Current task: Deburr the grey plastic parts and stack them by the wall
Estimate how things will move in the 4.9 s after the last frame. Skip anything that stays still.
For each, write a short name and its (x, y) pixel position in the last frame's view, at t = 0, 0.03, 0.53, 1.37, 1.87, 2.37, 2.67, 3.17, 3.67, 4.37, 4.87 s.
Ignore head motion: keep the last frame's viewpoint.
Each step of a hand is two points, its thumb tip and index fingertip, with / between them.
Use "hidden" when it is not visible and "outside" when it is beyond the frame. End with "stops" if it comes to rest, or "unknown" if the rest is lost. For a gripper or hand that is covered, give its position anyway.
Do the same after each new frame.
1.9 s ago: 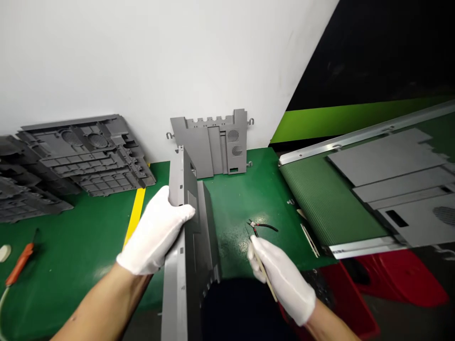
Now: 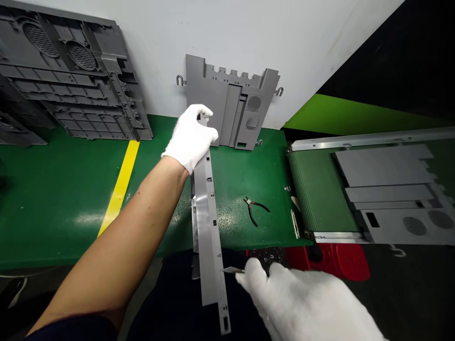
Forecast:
grey plastic panel: (208, 223) (208, 223) (208, 223) (206, 223) (207, 223) (207, 223) (205, 220) (200, 217) (204, 215) stops
slim white utility knife: (245, 276) (245, 278) (246, 280) (243, 276) (243, 275) (245, 300) (230, 257) (238, 150) (221, 127) (221, 129) (221, 131)
left hand: (214, 139)/(216, 118) (214, 139)/(217, 118) (215, 139)/(215, 119) (212, 137)/(212, 121) (212, 139)/(213, 121) (211, 139)/(213, 121) (210, 137)/(214, 118) (203, 112)/(211, 117) (206, 112)/(214, 115) stops
right hand: (249, 290)/(254, 285) (249, 291)/(254, 284) (248, 297)/(259, 290) (252, 283)/(262, 293) (252, 285)/(257, 282) (248, 298)/(275, 317) (208, 283)/(240, 281) (235, 140)/(242, 166) (217, 121)/(232, 137) (219, 132)/(234, 139) (220, 135)/(237, 140)

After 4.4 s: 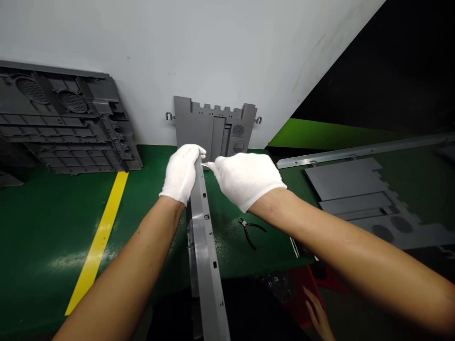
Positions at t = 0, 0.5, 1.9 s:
slim white utility knife: (212, 167) (212, 168) (244, 201)
left hand: (198, 154)/(207, 156) (198, 154)/(209, 155) (210, 180)/(190, 154)
right hand: (210, 171)/(225, 172) (212, 174)/(227, 173) (242, 186)/(239, 208)

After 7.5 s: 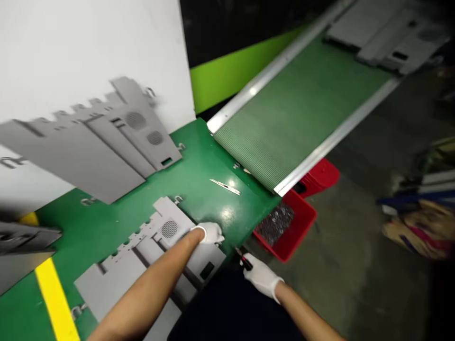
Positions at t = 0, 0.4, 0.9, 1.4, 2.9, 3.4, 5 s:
grey plastic panel: (146, 270) (171, 263) (175, 256) (175, 258) (175, 260) (177, 263) hidden
black and red side cutters: (244, 260) (233, 255) (234, 255) (231, 253) (230, 248) (230, 248) (235, 245)
right hand: (248, 275)/(243, 268) (243, 266)/(236, 261) (243, 264)/(237, 261) (235, 257)/(236, 259) (240, 259)/(237, 257) (240, 257)/(237, 255) (235, 249)/(237, 255)

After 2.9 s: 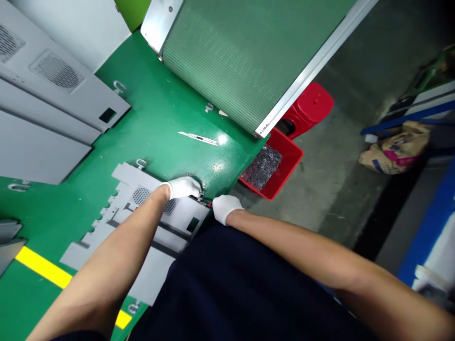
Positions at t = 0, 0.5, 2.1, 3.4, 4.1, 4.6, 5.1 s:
grey plastic panel: (139, 232) (140, 235) hidden (128, 222) (131, 224) (125, 234) (121, 232)
black and red side cutters: (208, 204) (208, 203) (212, 200) (152, 172) (147, 170) stops
right hand: (218, 211)/(216, 210) (219, 210)/(216, 208) (211, 204)/(216, 208) (141, 176)/(164, 180) (136, 175)/(157, 178) (140, 175)/(159, 182) (139, 175)/(158, 182)

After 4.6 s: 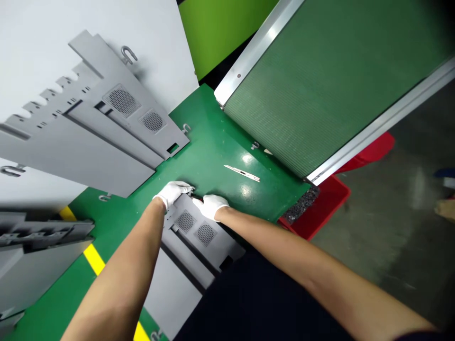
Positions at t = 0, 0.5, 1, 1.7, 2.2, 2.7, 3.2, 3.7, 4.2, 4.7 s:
grey plastic panel: (181, 260) (179, 258) (171, 258) hidden hidden (197, 268) (200, 261) (202, 264) (199, 267) (196, 265)
black and red side cutters: (198, 198) (197, 197) (247, 218) (281, 239) (276, 236) (255, 248) (249, 243) stops
left hand: (195, 188)/(194, 188) (194, 188)/(193, 188) (226, 187)/(225, 186) unknown
right hand: (193, 200)/(204, 206) (192, 199)/(203, 206) (245, 213)/(247, 230) (283, 239)/(281, 257) (277, 237)/(276, 255) (259, 252)/(261, 258) (248, 247)/(251, 252) (247, 248)/(252, 249) (246, 245)/(252, 247) (244, 245)/(251, 246)

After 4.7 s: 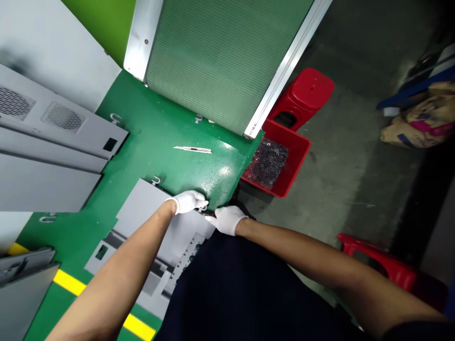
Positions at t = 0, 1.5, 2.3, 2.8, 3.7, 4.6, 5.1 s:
grey plastic panel: (151, 251) (150, 239) (142, 237) (140, 235) (140, 241) (141, 244) (138, 247)
black and red side cutters: (210, 214) (223, 202) (164, 192) (163, 191) hidden (158, 191) (155, 194)
left hand: (211, 205)/(203, 210) (162, 170)/(156, 179) (161, 178)/(161, 185) (160, 180)/(161, 186) (157, 181)/(157, 187) (156, 183)/(156, 187) (152, 184)/(153, 188)
right hand: (205, 218)/(218, 218) (221, 203)/(228, 215) (157, 193)/(174, 202) (158, 194)/(176, 201) unknown

